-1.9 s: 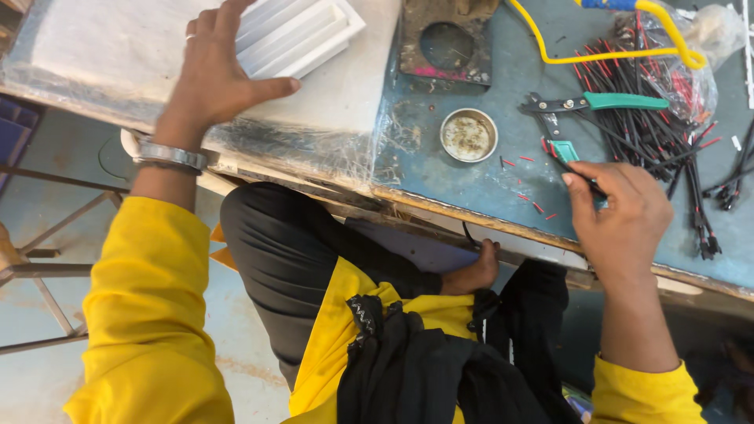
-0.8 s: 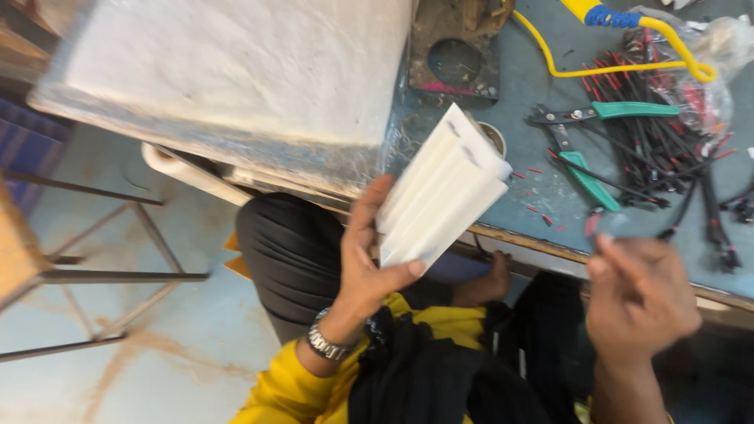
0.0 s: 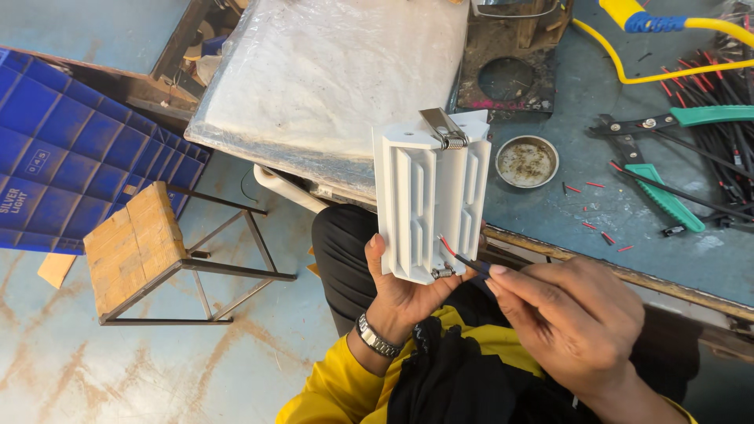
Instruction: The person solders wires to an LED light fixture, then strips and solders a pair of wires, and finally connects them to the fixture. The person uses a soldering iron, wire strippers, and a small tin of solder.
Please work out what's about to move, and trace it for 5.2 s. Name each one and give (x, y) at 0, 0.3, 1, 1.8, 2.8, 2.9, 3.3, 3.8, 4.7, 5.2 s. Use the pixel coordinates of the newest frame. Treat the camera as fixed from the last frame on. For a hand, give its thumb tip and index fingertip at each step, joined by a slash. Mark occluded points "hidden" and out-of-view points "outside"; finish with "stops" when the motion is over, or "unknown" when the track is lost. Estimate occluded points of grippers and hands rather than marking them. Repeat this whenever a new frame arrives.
white LED light fixture: (431, 200) (474, 195) (492, 205) (503, 210) (497, 198) (495, 197) (499, 198) (433, 200) (400, 311) (408, 313)
black connector wire with red tip: (474, 264) (562, 278) (684, 273) (699, 280) (598, 290) (578, 289) (580, 295) (511, 295) (528, 368) (507, 348)
left hand: (373, 237)/(450, 209) (452, 282)/(427, 187) (521, 278)/(477, 214) (521, 277)/(484, 220) (461, 263)/(456, 182) (459, 263)/(453, 183) (463, 267)/(452, 185) (413, 274)/(439, 192) (395, 273)/(395, 220) (377, 261)/(398, 238)
right hand: (491, 280)/(504, 270) (579, 276)/(595, 272) (693, 292)/(701, 284) (708, 299)/(714, 288) (605, 304)/(612, 292) (597, 308)/(597, 290) (594, 303)/(589, 286) (522, 316)/(522, 299) (541, 369)/(559, 363) (523, 354)/(539, 352)

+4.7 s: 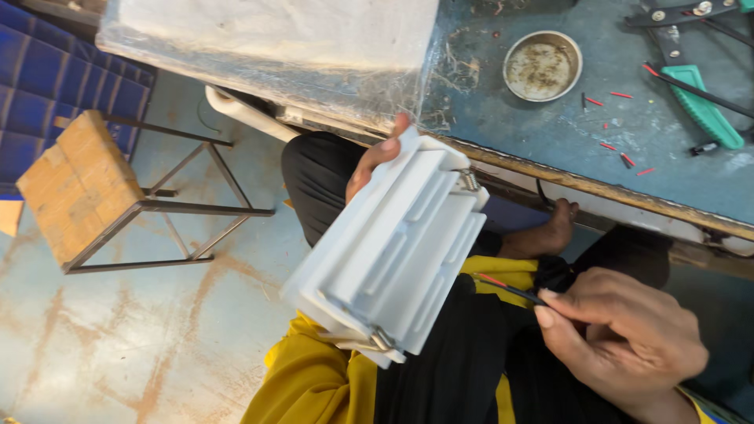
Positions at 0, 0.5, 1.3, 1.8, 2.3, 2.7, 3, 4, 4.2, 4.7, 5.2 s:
white LED light fixture: (391, 245) (399, 247) (392, 244) (392, 245) (393, 245) (393, 241) (402, 240) (620, 203) (613, 205) (593, 203) (600, 227)
black connector wire with red tip: (525, 294) (505, 277) (488, 277) (489, 276) (494, 253) (488, 257) (485, 243) (593, 243) (587, 248) (575, 247) (570, 271)
left hand: (382, 203)/(380, 142) (361, 190)/(384, 164) (355, 187)/(379, 161) (355, 189)/(379, 162) (357, 186)/(381, 159) (363, 180)/(387, 156) (380, 153)/(411, 130) (542, 264)/(611, 180) (536, 265)/(604, 186) (529, 261)/(589, 178) (525, 285)/(568, 201)
right hand: (540, 295)/(558, 288) (522, 282)/(540, 279) (499, 285)/(516, 279) (505, 287)/(512, 272) (511, 265)/(512, 247) (508, 273)/(506, 252) (513, 255)/(512, 237) (604, 224)/(615, 165) (595, 235)/(596, 189) (581, 246)/(589, 207) (554, 259)/(565, 228)

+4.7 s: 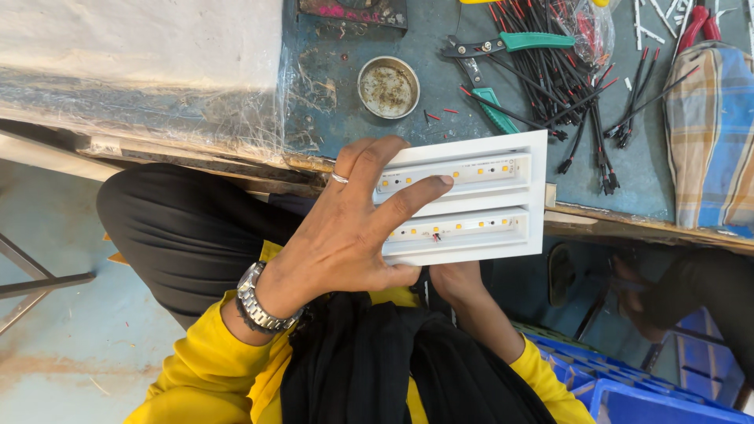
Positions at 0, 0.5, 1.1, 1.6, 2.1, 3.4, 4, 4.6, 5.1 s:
white LED light fixture: (448, 200) (455, 218) (443, 235) (449, 231) (436, 215) (285, 72) (271, 69) (261, 80) (254, 101)
black connector wire with red tip: (436, 237) (436, 258) (431, 275) (438, 272) (432, 259) (288, 111) (281, 104) (268, 105) (251, 122)
left hand: (409, 258)/(443, 180) (410, 281)/(431, 201) (398, 293)/(419, 224) (404, 285)/(422, 219) (399, 276)/(415, 211) (275, 147)/(272, 82) (280, 150)/(266, 79) (253, 157)/(244, 86) (264, 164)/(231, 106)
right hand: (440, 235)/(439, 201) (423, 250)/(425, 223) (428, 259)/(428, 230) (430, 242)/(413, 217) (435, 248)/(420, 220) (334, 134)/(324, 112) (279, 92)/(283, 81) (303, 71)/(307, 82) (511, 130)/(522, 128)

